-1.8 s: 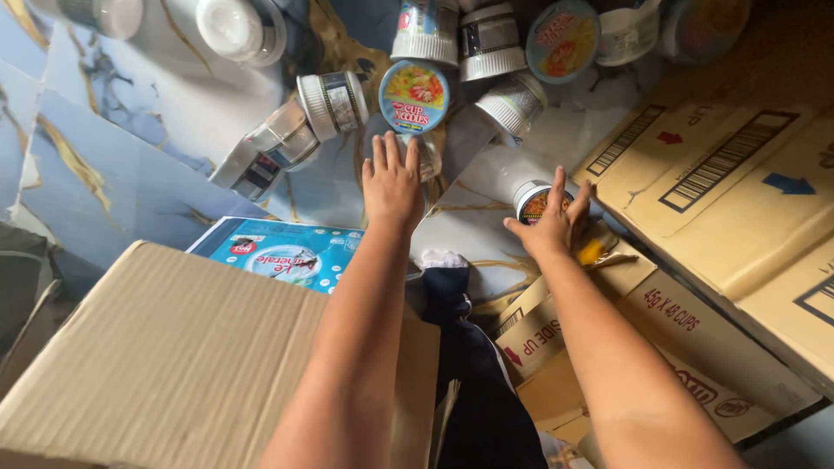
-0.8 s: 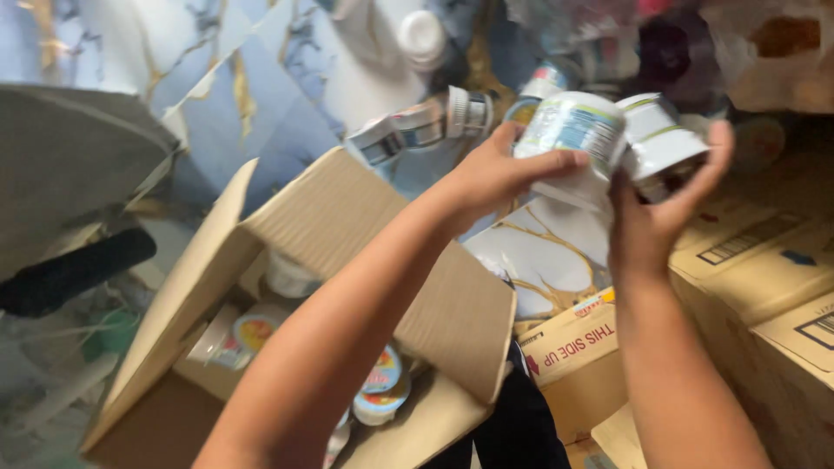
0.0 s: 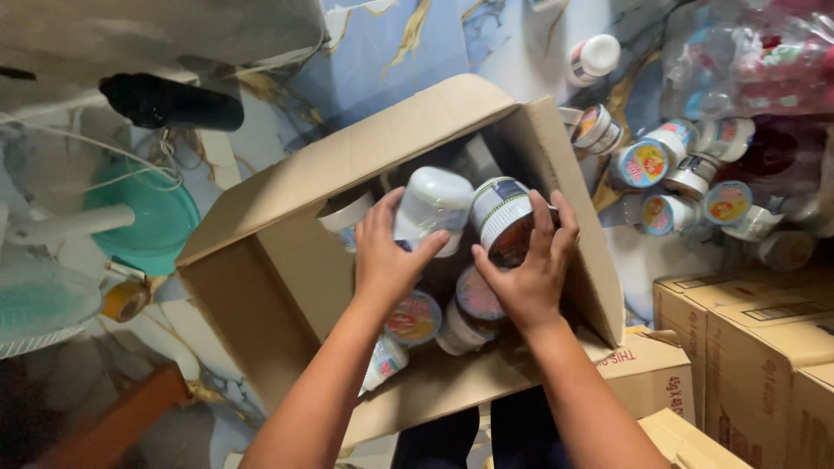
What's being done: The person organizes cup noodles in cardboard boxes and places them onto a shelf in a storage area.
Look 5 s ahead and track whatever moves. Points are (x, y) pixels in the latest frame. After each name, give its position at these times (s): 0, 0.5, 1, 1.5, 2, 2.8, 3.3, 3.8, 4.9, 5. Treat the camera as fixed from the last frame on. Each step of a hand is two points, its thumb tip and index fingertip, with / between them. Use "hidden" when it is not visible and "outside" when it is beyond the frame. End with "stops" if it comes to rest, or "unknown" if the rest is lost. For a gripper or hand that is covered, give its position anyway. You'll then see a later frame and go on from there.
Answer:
light blue noodle cup: (433, 211) (388, 246) (349, 250) stops
dark blue noodle cup: (506, 219) (449, 239) (366, 211) stops
dark blue noodle cup: (503, 94) (503, 94) (503, 94) (488, 129) (482, 124) (583, 104) (450, 204) (321, 253) (222, 227) (222, 227)
dark blue noodle cup: (597, 130) (597, 130) (597, 130) (597, 130) (556, 100) (602, 142) (564, 231) (397, 272) (352, 250) (352, 250)
dark blue noodle cup: (495, 106) (495, 106) (495, 106) (495, 106) (495, 106) (495, 106) (495, 106) (495, 106) (495, 106) (482, 64)
light blue noodle cup: (641, 164) (641, 164) (641, 164) (641, 164) (641, 164) (641, 164) (641, 164) (641, 164) (641, 164) (607, 69)
left hand: (444, 235)/(402, 191) (387, 258)/(350, 233) (576, 170)/(578, 125) (499, 151)/(479, 113) (502, 143)/(480, 110) (558, 143)/(585, 87) (484, 251)/(438, 209) (337, 293)/(283, 262) (529, 102)/(507, 85) (506, 98)/(485, 75)
right hand: (477, 249)/(536, 193) (427, 276)/(445, 216) (589, 179)/(602, 154) (524, 181)/(545, 142) (513, 155)/(529, 104) (553, 162)/(620, 127) (513, 265)/(605, 205) (383, 311)/(415, 235) (560, 150)/(587, 134) (557, 146)/(588, 126)

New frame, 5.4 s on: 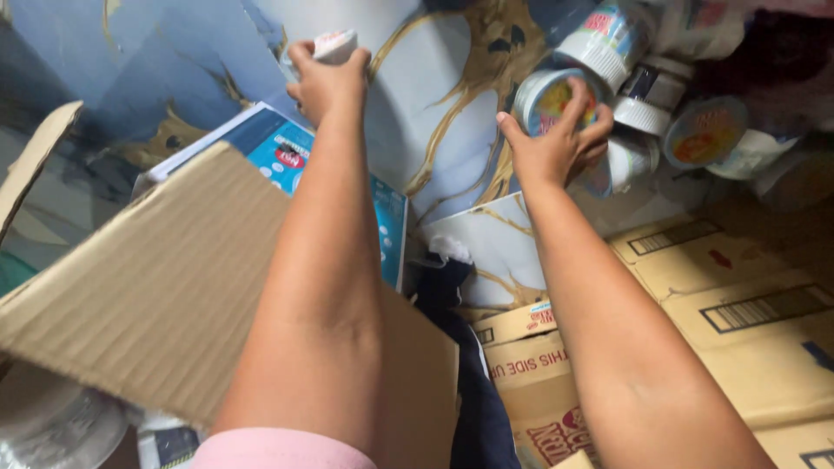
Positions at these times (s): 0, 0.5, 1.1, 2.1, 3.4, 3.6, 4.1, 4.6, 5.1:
dark blue noodle cup: (326, 55) (450, 62) outside hidden hidden hidden hidden hidden hidden
light blue noodle cup: (558, 107) (571, 137) (670, 298) outside hidden hidden hidden hidden hidden
dark blue noodle cup: (472, 75) (472, 75) (472, 75) (472, 75) outside (486, 19) (511, 133) (554, 244) outside
light blue noodle cup: (605, 42) (605, 42) (605, 42) (605, 42) (609, 85) (594, 81) (578, 171) (756, 396) outside
left hand: (361, 54)/(297, 35) (480, 89)/(431, 65) outside outside (465, 36)/outside (473, 35)/outside (528, 179)/(527, 99) (527, 324)/(589, 196) outside
right hand: (503, 120)/(576, 79) (535, 140)/(594, 124) (602, 351)/(746, 336) outside (574, 137)/(620, 56) (564, 122)/(604, 47) (547, 180)/(619, 140) (686, 320)/outside (363, 461)/(434, 389)

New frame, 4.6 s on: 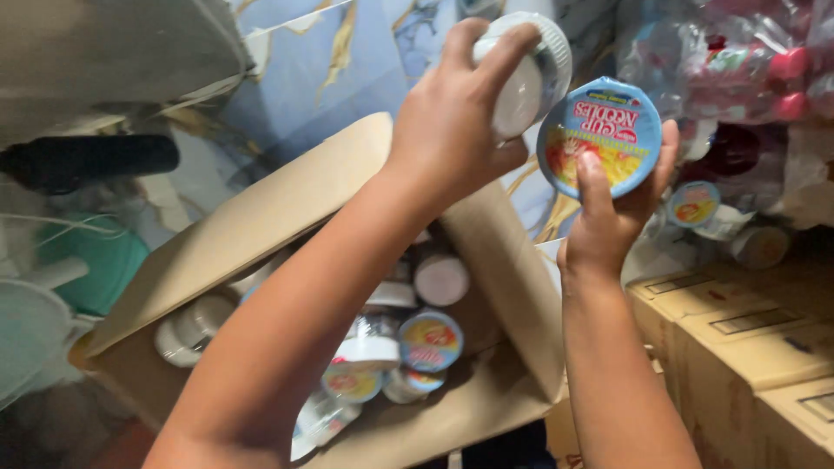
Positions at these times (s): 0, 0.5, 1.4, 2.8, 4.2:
dark blue noodle cup: (521, 72) (310, 245) hidden hidden (277, 243)
light blue noodle cup: (599, 139) (373, 266) (301, 263) stops
light blue noodle cup: outside outside outside (456, 68) (195, 329)
light blue noodle cup: hidden hidden outside (529, 39) (248, 316)
left hand: (510, 147)/(530, 36) (327, 294)/(267, 242) (455, 175)/(448, 135) (466, 113)/(455, 69) (249, 337)/(209, 278)
right hand: (587, 165)/(671, 130) (407, 273)/(458, 210) (515, 183)/(525, 150) (524, 92)/(522, 42) (317, 313)/(337, 258)

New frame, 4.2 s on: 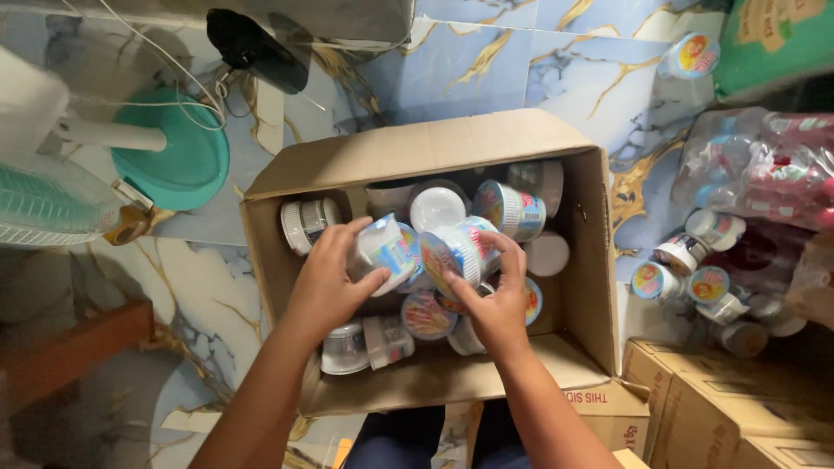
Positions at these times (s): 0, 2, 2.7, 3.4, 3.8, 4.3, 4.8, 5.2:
light blue noodle cup: (691, 57) hidden (574, 120) (568, 167) (623, 154) (540, 281) (495, 254) hidden
dark blue noodle cup: (682, 253) hidden (620, 208) (591, 197) (643, 198) (592, 306) (563, 299) (562, 292)
left hand: (390, 278)/(369, 218) (566, 87)/(565, 78) (553, 154)/(577, 101) (549, 198)/(578, 162) (599, 191)/(638, 126) (541, 323)/(543, 238) (514, 328)/(532, 301) (576, 257)/(592, 239)
right hand: (451, 276)/(484, 237) (582, 133)/(599, 111) (583, 215)/(614, 200) (563, 203)/(609, 195) (633, 204)/(667, 193) (562, 317)/(610, 279) (534, 320)/(546, 292) (625, 253)/(632, 245)

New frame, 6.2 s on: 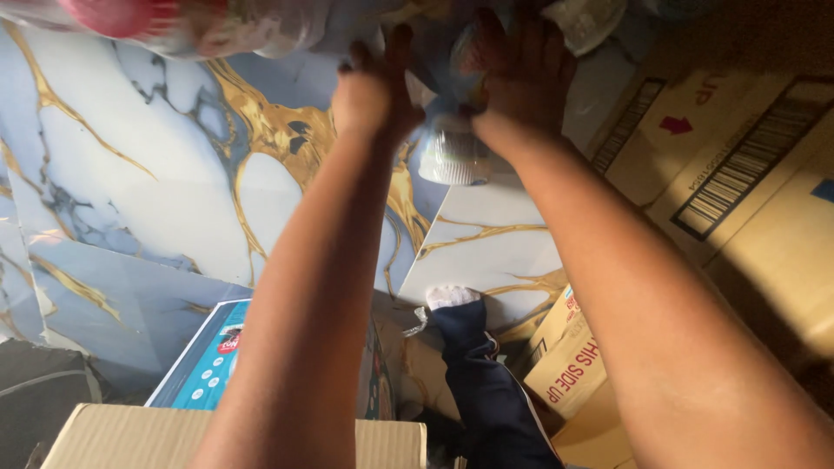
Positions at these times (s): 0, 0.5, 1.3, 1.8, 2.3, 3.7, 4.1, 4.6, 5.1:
light blue noodle cup: (407, 72) (411, 119) outside outside hidden hidden hidden hidden outside
light blue noodle cup: (485, 63) (511, 96) outside outside outside hidden hidden outside outside
light blue noodle cup: (455, 154) (455, 154) (455, 154) (455, 154) (455, 154) (465, 151) (423, 174) (414, 186) (280, 464)
light blue noodle cup: (586, 20) (586, 20) (586, 20) (586, 20) (586, 20) (539, 19) (497, 71) (497, 135) (409, 291)
left hand: (410, 113)/(404, 28) (422, 170)/(395, 91) outside outside outside (458, 167)/(479, 110) (439, 202)/(409, 142) (437, 200)/(374, 156) outside/(190, 438)
right hand: (465, 113)/(480, 7) (470, 127)/(537, 49) outside outside outside outside (488, 90)/(522, 38) (499, 146)/(534, 103) (406, 409)/(415, 311)

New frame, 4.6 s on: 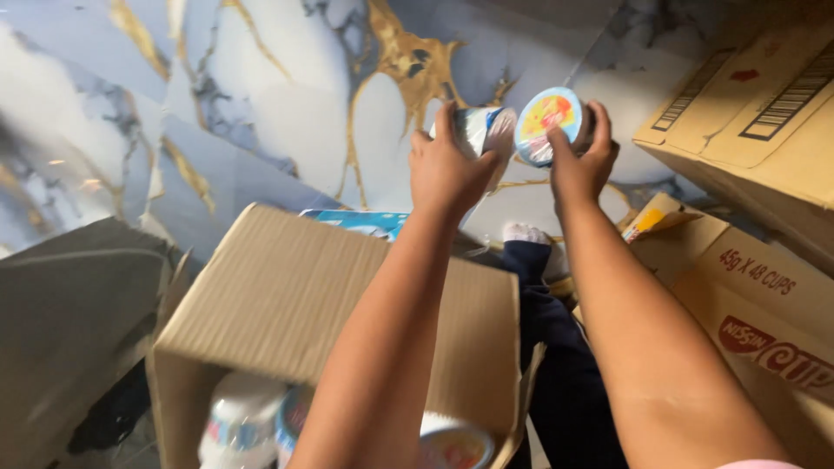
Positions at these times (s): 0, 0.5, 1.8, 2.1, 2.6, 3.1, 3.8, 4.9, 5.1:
light blue noodle cup: (480, 135) (333, 305) hidden hidden hidden hidden hidden hidden hidden
light blue noodle cup: (553, 126) (476, 201) hidden hidden hidden hidden hidden hidden hidden
light blue noodle cup: hidden hidden hidden hidden hidden hidden (648, 218) (519, 195) (517, 182)
left hand: (496, 156)/(449, 102) (331, 326)/(261, 256) (509, 355)/(503, 293) (588, 229)/(585, 185) (586, 206)/(574, 175) (599, 203)/(588, 172) (639, 241)/(685, 202) (536, 232)/(503, 162) (539, 236)/(499, 134)
right hand: (554, 134)/(596, 102) (483, 251)/(518, 161) (623, 185)/(610, 180) (634, 129)/(648, 118) (692, 80)/(733, 46) (686, 88)/(702, 58) (664, 103)/(687, 66) (587, 179)/(607, 155) (649, 159)/(604, 151)

